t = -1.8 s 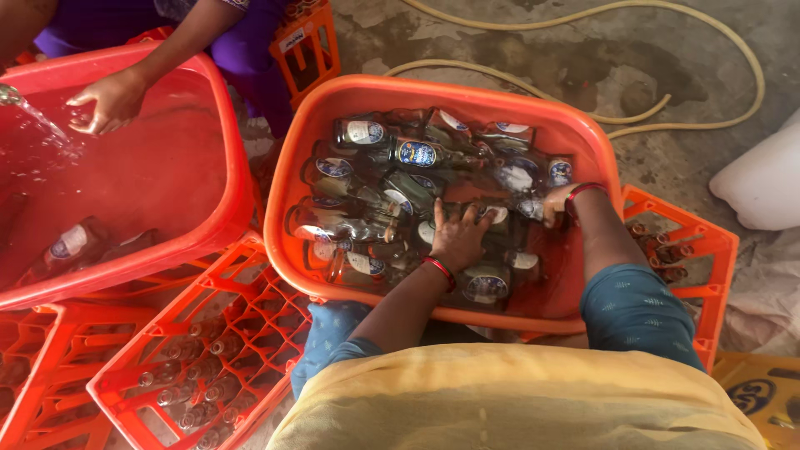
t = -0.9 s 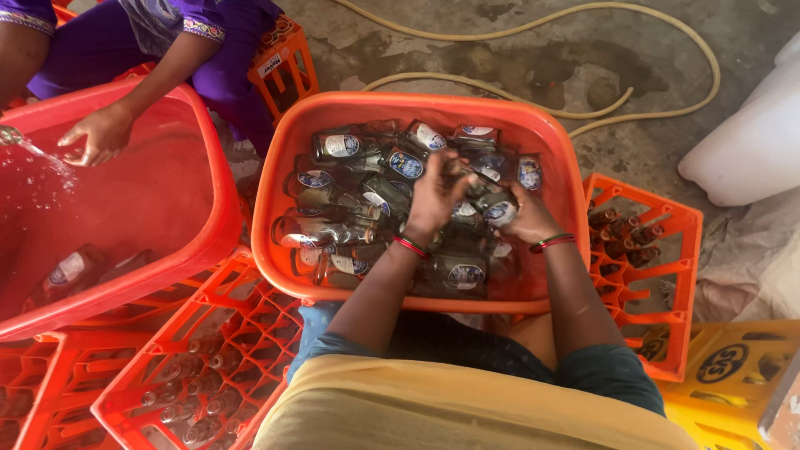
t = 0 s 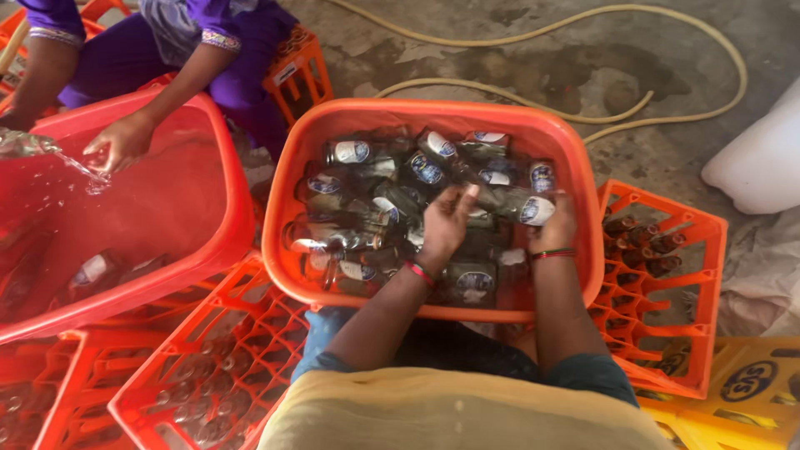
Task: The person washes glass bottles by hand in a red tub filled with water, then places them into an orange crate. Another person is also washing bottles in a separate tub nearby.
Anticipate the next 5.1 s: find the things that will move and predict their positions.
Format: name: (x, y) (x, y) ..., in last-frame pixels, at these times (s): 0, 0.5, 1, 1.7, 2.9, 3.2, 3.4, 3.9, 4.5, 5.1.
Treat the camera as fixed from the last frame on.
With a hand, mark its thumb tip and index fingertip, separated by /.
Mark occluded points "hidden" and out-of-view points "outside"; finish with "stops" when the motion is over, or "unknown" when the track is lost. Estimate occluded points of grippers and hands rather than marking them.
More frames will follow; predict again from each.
clear glass bottle with blue and white label: (512, 205) (514, 204) (507, 203) (466, 206) (488, 185) (498, 184) (498, 182) (482, 181) (469, 187) (483, 182)
left hand: (457, 188)/(458, 188) (443, 189)/(448, 201) (446, 191)/(450, 194) (403, 188)/(417, 195) (428, 172)/(430, 163) (436, 173)/(439, 153) (443, 174)/(448, 155) (443, 178)/(436, 155) (433, 182)/(429, 177) (438, 182)/(439, 185)
right hand: (532, 192)/(519, 192) (549, 199)/(517, 199) (542, 187)/(522, 193) (519, 194)/(510, 196) (534, 204)/(530, 177) (525, 216)/(542, 173) (527, 215)/(539, 170) (524, 207)/(492, 195) (501, 200)/(511, 179) (521, 184)/(538, 170)

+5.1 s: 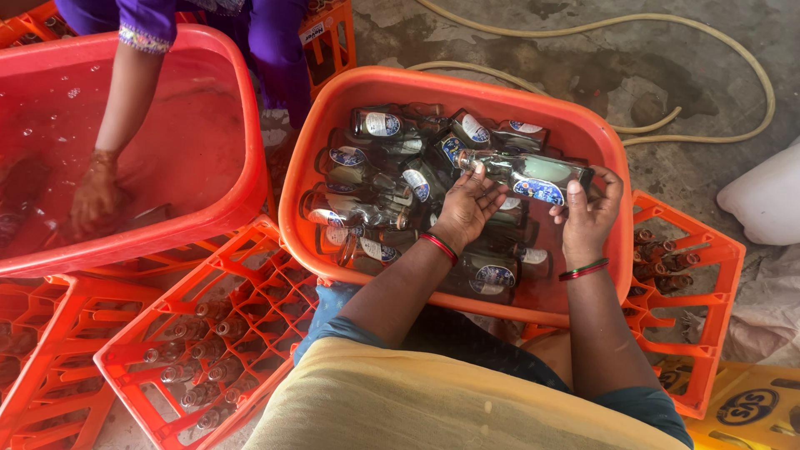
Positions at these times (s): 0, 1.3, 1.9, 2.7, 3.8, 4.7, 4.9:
clear glass bottle with blue and white label: (528, 174) (535, 169) (560, 182) (678, 256) (630, 258) hidden hidden
left hand: (479, 166)/(475, 170) (480, 163)/(498, 161) (560, 218)/(543, 158) (492, 211)/(496, 203) (480, 218)/(483, 210) (493, 263)/(485, 249) (501, 269)/(504, 247)
right hand: (573, 181)/(592, 169) (567, 178)/(595, 151) (554, 188)/(564, 172) (728, 256)/(729, 255) (642, 248)/(654, 257) (623, 169)/(617, 167) (482, 166)/(479, 159)

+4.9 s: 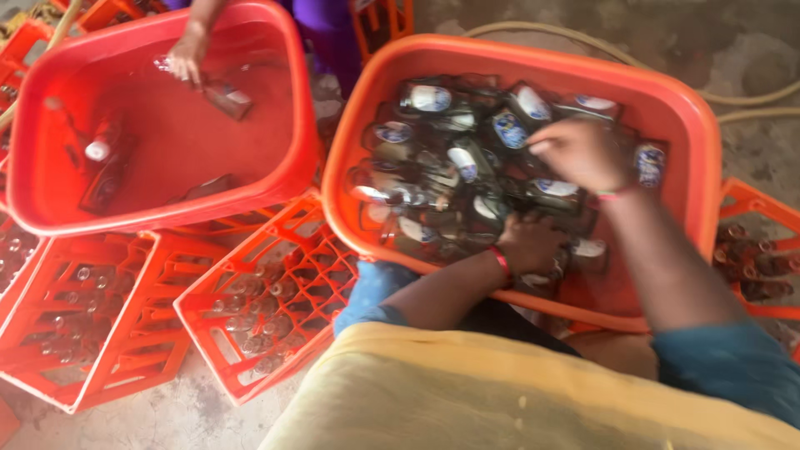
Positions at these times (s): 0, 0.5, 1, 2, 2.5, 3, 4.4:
clear glass bottle with blue and white label: hidden hidden (495, 205) (564, 187) (594, 188) (595, 186) (589, 165)
left hand: (555, 265)/(560, 242) (551, 265)/(554, 241) (550, 264)/(553, 241) (585, 186)/(542, 145) (543, 156)/(523, 154) (529, 166)/(528, 168) (522, 132)/(521, 128)
right hand: (542, 152)/(539, 145) (463, 182)/(461, 174) (447, 181)/(454, 156) (578, 175)/(603, 131) (618, 212)/(636, 184) (647, 182)/(621, 185) (657, 194)/(650, 166)

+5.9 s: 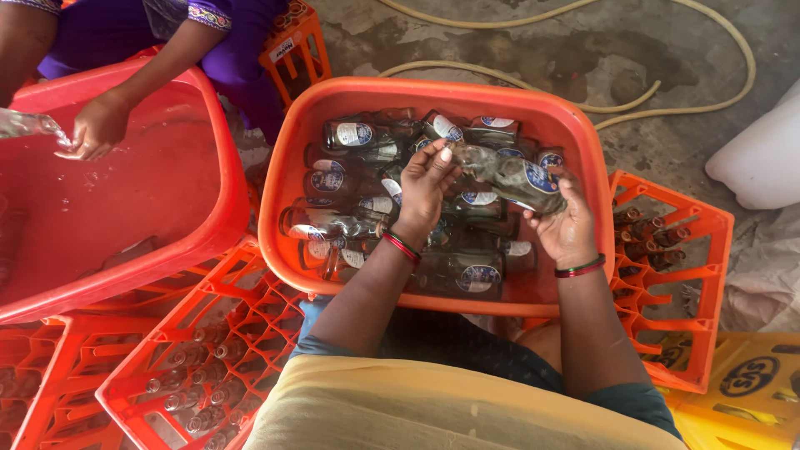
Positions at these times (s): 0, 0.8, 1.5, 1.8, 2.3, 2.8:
left hand: (445, 156)/(446, 146) (431, 156)/(444, 154) (445, 169)/(453, 177) (445, 167)/(453, 174) (447, 172)/(458, 175) (447, 169)/(459, 178)
right hand: (567, 182)/(555, 171) (524, 220)/(545, 181) (540, 216)/(574, 168) (543, 210)/(578, 165) (546, 210)/(579, 162) (548, 202)/(581, 156)

